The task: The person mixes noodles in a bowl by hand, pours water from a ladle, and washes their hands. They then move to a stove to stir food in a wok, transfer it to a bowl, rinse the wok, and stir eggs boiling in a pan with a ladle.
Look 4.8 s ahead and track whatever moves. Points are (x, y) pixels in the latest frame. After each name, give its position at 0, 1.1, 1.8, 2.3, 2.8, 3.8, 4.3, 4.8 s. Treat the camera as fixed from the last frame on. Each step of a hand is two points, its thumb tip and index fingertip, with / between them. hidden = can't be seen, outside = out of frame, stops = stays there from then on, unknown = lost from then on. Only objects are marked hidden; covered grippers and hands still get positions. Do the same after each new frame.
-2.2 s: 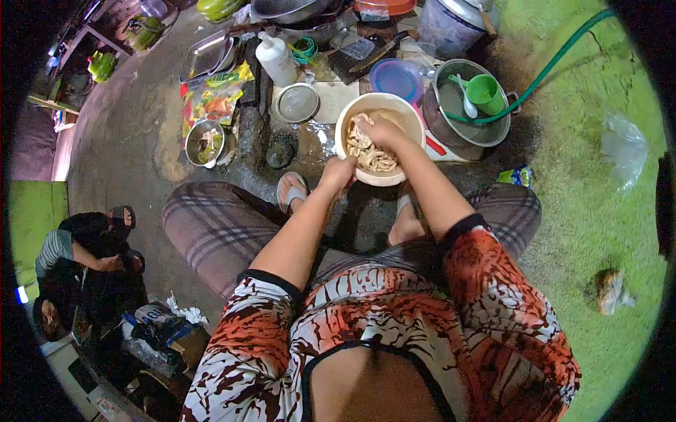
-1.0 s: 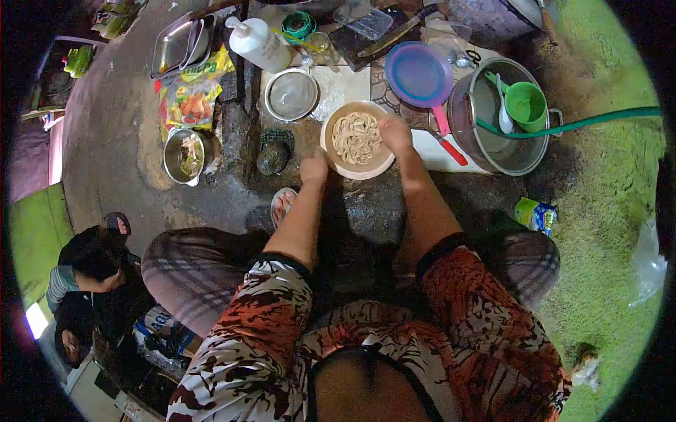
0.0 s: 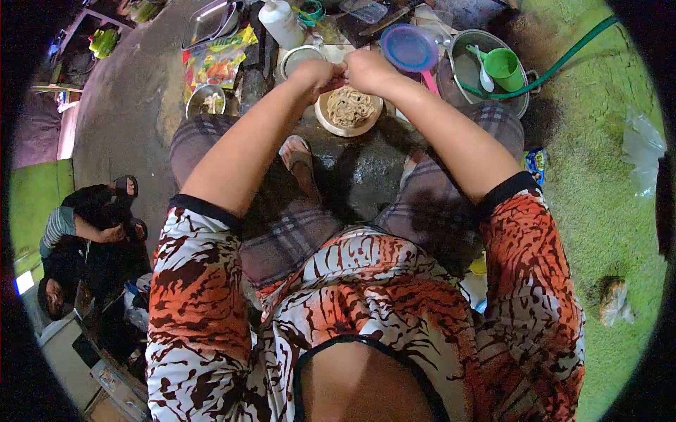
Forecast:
lime wedge: (344, 72) (357, 49) (357, 55) (351, 59) (355, 62) (338, 62) (337, 66) (329, 69)
left hand: (343, 70)/(348, 72) (353, 45)/(357, 44) (356, 64)/(349, 58) (348, 68)/(346, 66) (351, 67)/(348, 66) (337, 67)/(336, 69) (328, 73)/(326, 71) (322, 68)/(321, 66)
right hand: (350, 75)/(353, 69) (355, 49)/(362, 50) (361, 59)/(359, 55) (364, 61)/(362, 59) (366, 64)/(362, 62) (345, 63)/(344, 61) (340, 69)/(341, 66) (335, 62)/(334, 60)

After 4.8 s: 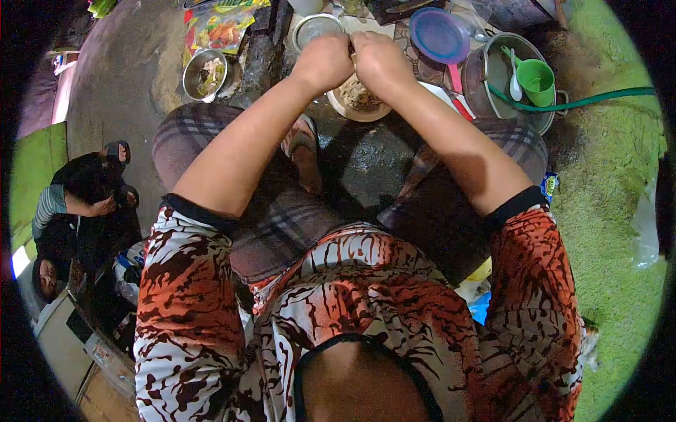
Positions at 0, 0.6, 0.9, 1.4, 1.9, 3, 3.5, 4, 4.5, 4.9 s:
cream plastic bowl of noodles: (360, 91) (360, 91) (360, 91) (360, 91) (360, 91) (360, 91) (360, 91) (363, 89) (380, 85) (397, 85)
lime wedge: (353, 55) (364, 36) (378, 45) (395, 34) (381, 47) (382, 65) (363, 58) hidden hidden hidden
left hand: (346, 53)/(344, 49) (365, 43)/(356, 41) (368, 48)/(364, 45) (390, 41)/(385, 38) (376, 49)/(373, 56) (376, 59)/(372, 58) (353, 65)/(352, 65) (336, 91)/(322, 90) (361, 96)/(363, 98) (371, 97)/(370, 100)
right hand: (362, 49)/(361, 45) (373, 36)/(376, 34) (386, 51)/(382, 52) (404, 44)/(403, 39) (402, 51)/(399, 49) (392, 62)/(394, 58) (372, 60)/(377, 61) (362, 75)/(361, 72) (364, 71)/(369, 65) (382, 78)/(383, 64)

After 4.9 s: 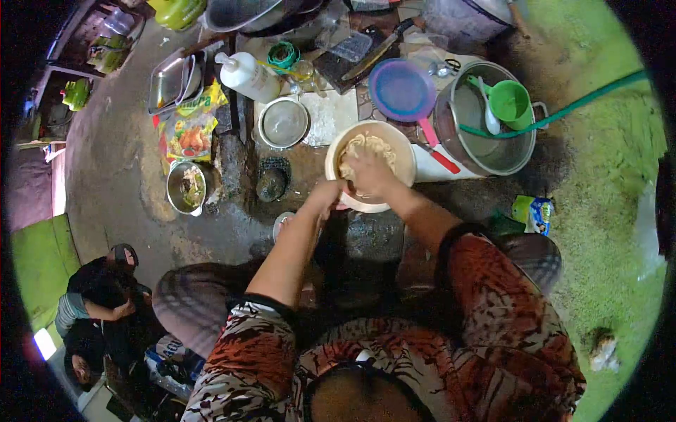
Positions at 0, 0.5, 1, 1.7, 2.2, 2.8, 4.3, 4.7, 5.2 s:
cream plastic bowl of noodles: (370, 166) (405, 222) (398, 242) (390, 230) (406, 247) (403, 243) (393, 222) (408, 236) (401, 236)
left hand: (346, 188)/(346, 191) (370, 246)/(370, 246) (362, 265)/(364, 259) (366, 259)/(370, 255) (368, 272)/(371, 263) (371, 266)/(372, 260) (364, 252)/(366, 245) (367, 260)/(369, 254) (364, 259)/(367, 250)
right hand: (352, 168)/(349, 152) (373, 193)/(375, 180) (369, 252)/(371, 228) (384, 220)/(397, 182) (362, 236)/(365, 219) (391, 189)/(398, 180) (387, 193)/(399, 172) (367, 208)/(365, 196) (361, 240)/(370, 223)

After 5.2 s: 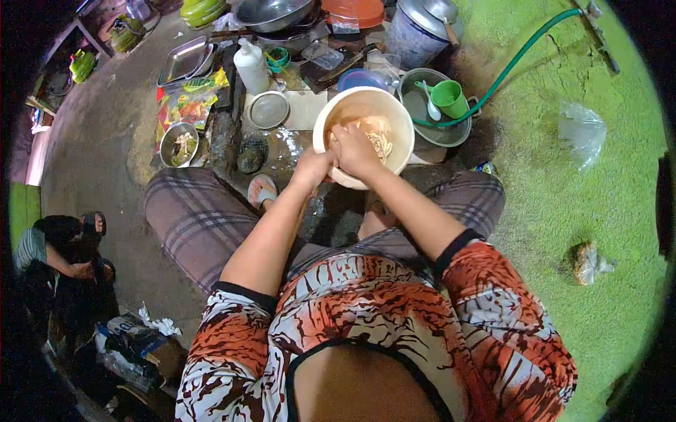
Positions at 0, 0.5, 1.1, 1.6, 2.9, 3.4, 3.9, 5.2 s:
cream plastic bowl of noodles: (363, 137) (356, 133) (358, 132) (359, 129) (356, 140) (350, 141) (351, 145) (362, 145)
right hand: (335, 142)/(340, 134) (354, 156)/(364, 120) (356, 120)/(360, 112) (351, 130)/(360, 119) (352, 142)/(358, 124) (354, 135)/(349, 124) (350, 149)/(352, 135) (356, 143)/(359, 136)

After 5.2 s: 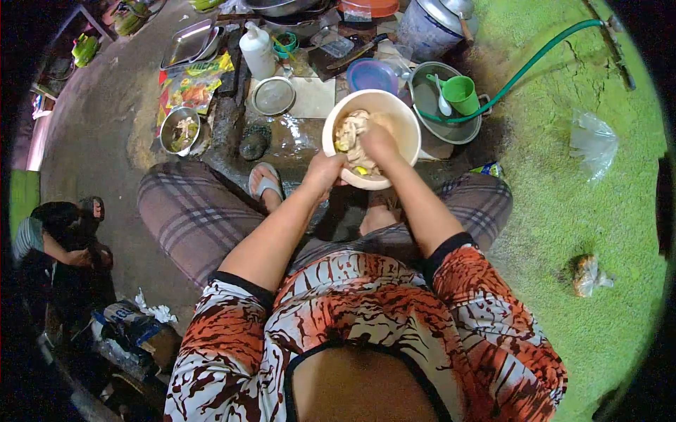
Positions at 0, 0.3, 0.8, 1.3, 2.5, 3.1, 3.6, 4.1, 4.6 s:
cream plastic bowl of noodles: (371, 138) (366, 135) (361, 145) (350, 123) (317, 94) stops
green plastic water ladle: (461, 94) (461, 94) (461, 94) (461, 94) (451, 120) (446, 95) (418, 33) (405, 22) (460, 107)
blue plastic bowl: (372, 77) (372, 77) (372, 77) (372, 77) (372, 77) (379, 74) (394, 66) (401, 61) (407, 40)
left hand: (346, 160)/(347, 158) (340, 154)/(343, 156) (339, 165)/(340, 167) (332, 150)/(336, 150) (321, 108)/(327, 112) (368, 77)/(364, 79) (388, 55)/(388, 58) (403, 47)/(399, 47) (394, 34)/(408, 30)
right hand: (363, 135)/(367, 128) (375, 124)/(382, 111) (372, 153)/(371, 150) (373, 106)/(367, 105) (461, 117)/(465, 123) (447, 102)/(446, 104) (418, 35)/(417, 36) (425, 28)/(423, 28) (454, 108)/(451, 107)

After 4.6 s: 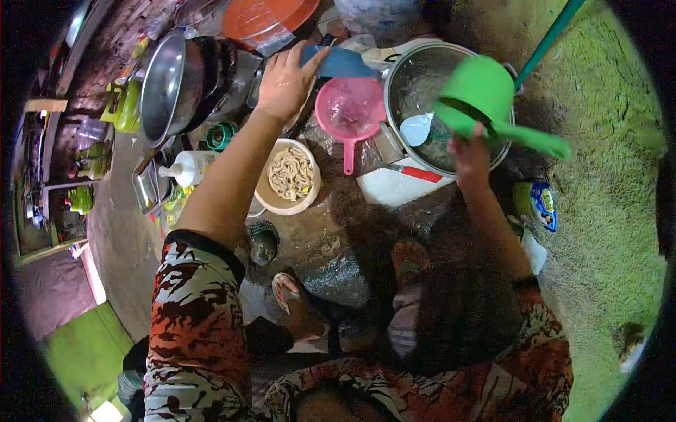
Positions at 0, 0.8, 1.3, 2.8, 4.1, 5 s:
cream plastic bowl of noodles: (286, 176) (286, 176) (289, 183) (229, 409) (204, 399) (167, 390)
green plastic water ladle: (475, 95) (407, 117) stops
blue plastic bowl: (338, 62) (271, 162) (283, 175) (223, 413) (202, 407) (161, 396)
pink plastic strainer: (350, 108) (350, 108) (350, 108) (197, 239) (185, 287) (177, 288)
left hand: (310, 71)/(326, 48) (255, 187)/(248, 189) (271, 195)/(262, 205) (242, 419)/(243, 417) (217, 411)/(221, 410) (173, 405)/(178, 401)
right hand: (467, 130)/(462, 124) (361, 180)/(363, 186) (355, 161)/(356, 168) (212, 256)/(220, 255) (199, 281)/(191, 274) (203, 290)/(207, 282)

